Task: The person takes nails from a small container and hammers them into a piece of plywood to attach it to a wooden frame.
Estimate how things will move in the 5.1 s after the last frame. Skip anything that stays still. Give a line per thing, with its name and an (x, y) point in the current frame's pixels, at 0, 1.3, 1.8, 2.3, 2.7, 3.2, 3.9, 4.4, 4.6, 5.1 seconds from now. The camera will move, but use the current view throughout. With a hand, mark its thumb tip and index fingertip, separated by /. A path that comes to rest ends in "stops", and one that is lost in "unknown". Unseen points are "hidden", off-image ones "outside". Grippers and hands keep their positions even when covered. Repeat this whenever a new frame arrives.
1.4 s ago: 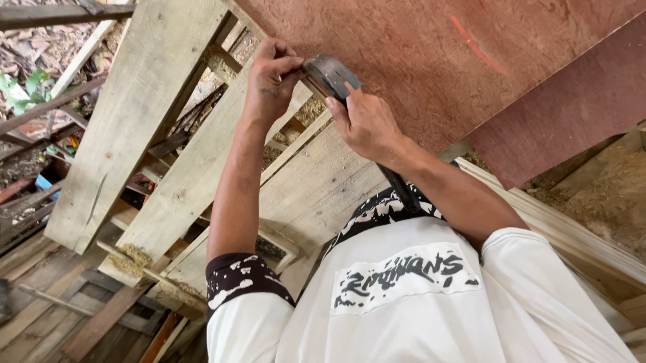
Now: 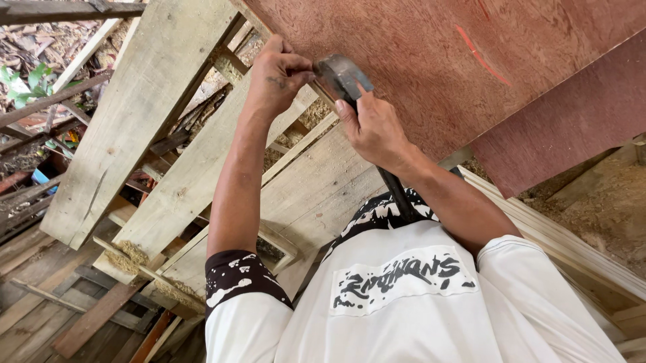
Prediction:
claw hammer with black handle: (357, 103) (344, 100) (334, 102) (329, 102) (335, 96) (337, 98) (344, 115) (349, 119) (352, 121) (366, 114)
left hand: (314, 76)/(313, 68) (301, 79)/(300, 73) (292, 79)/(295, 79) (294, 76)/(293, 75) (296, 80)/(297, 74) (298, 75)/(300, 70) (305, 72)/(306, 68) (305, 69)/(306, 66) (308, 69)/(308, 67) (317, 67)/(317, 60)
right hand: (340, 104)/(344, 88) (331, 99)/(332, 97) (318, 102)/(322, 98) (316, 103)/(326, 98) (321, 97)/(330, 90) (326, 102)/(334, 94) (329, 118)/(337, 119) (331, 124)/(338, 123) (333, 126)/(342, 126) (346, 115)/(354, 116)

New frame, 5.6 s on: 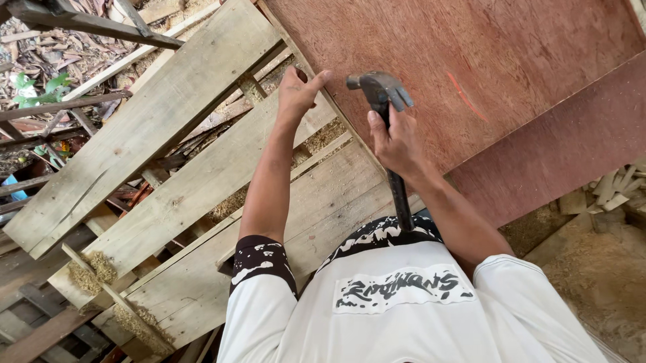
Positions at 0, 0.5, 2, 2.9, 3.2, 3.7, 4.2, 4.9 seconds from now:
claw hammer with black handle: (382, 115) (377, 117) (500, 160) (505, 168) (493, 164) (426, 148) (371, 124) (368, 122)
left hand: (328, 74)/(308, 78) (336, 75)/(321, 75) (434, 96)/(428, 51) (441, 119)/(453, 72) (453, 131)/(455, 81) (308, 53)/(251, 48) (325, 69)/(306, 61) (328, 72)/(311, 76)
right hand: (371, 112)/(375, 105) (368, 115)/(370, 107) (492, 154)/(486, 148) (499, 162)/(490, 154) (487, 166)/(481, 155) (418, 149)/(415, 145) (360, 118)/(362, 115) (360, 117)/(364, 106)

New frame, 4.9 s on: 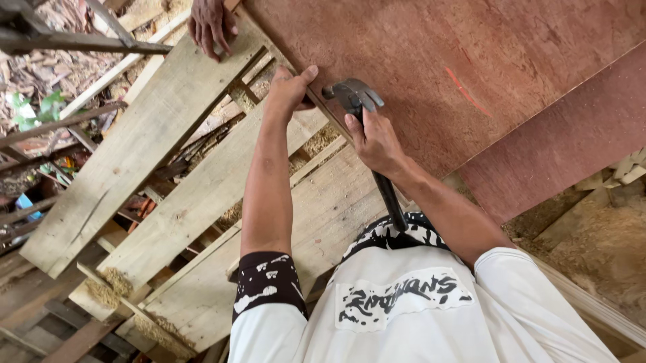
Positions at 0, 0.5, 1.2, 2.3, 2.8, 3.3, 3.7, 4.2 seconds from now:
claw hammer with black handle: (359, 119) (362, 120) (374, 128) (373, 132) (375, 130) (381, 133) (378, 129) (370, 126)
left hand: (311, 69)/(296, 74) (312, 66)/(303, 71) (331, 109)/(292, 76) (343, 117)/(285, 71) (341, 113)/(287, 63) (337, 115)/(289, 65) (339, 118)/(312, 91) (343, 118)/(310, 102)
right hand: (350, 116)/(353, 103) (350, 122)/(354, 109) (361, 121)/(366, 108) (361, 130)/(366, 116) (363, 133)/(369, 121) (367, 133)/(369, 119) (366, 123)/(369, 109) (359, 124)/(364, 105)

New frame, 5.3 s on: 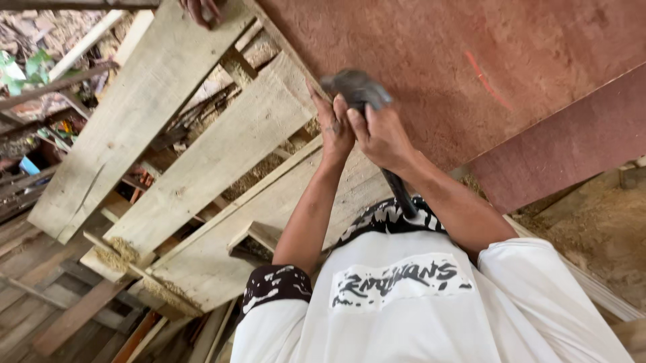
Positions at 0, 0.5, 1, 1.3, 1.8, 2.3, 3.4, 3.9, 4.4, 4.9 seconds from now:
claw hammer with black handle: (363, 114) (372, 111) (386, 99) (388, 98) (401, 94) (399, 95) (403, 103) (403, 96) (415, 99) (406, 101)
left hand: (339, 95)/(306, 76) (340, 99)/(315, 76) (358, 85)/(324, 68) (370, 79)/(335, 56) (380, 74)/(343, 60) (380, 78)/(344, 63) (385, 81)/(353, 59) (391, 77)/(355, 53) (391, 73)/(357, 64) (378, 74)/(343, 62)
right hand: (354, 110)/(357, 98) (361, 113)/(367, 109) (374, 104)/(386, 86) (376, 100)/(386, 77) (388, 97)/(398, 81) (390, 93)/(405, 70) (398, 90)/(409, 68) (391, 90)/(401, 91) (395, 104)/(411, 88) (390, 106)/(397, 108)

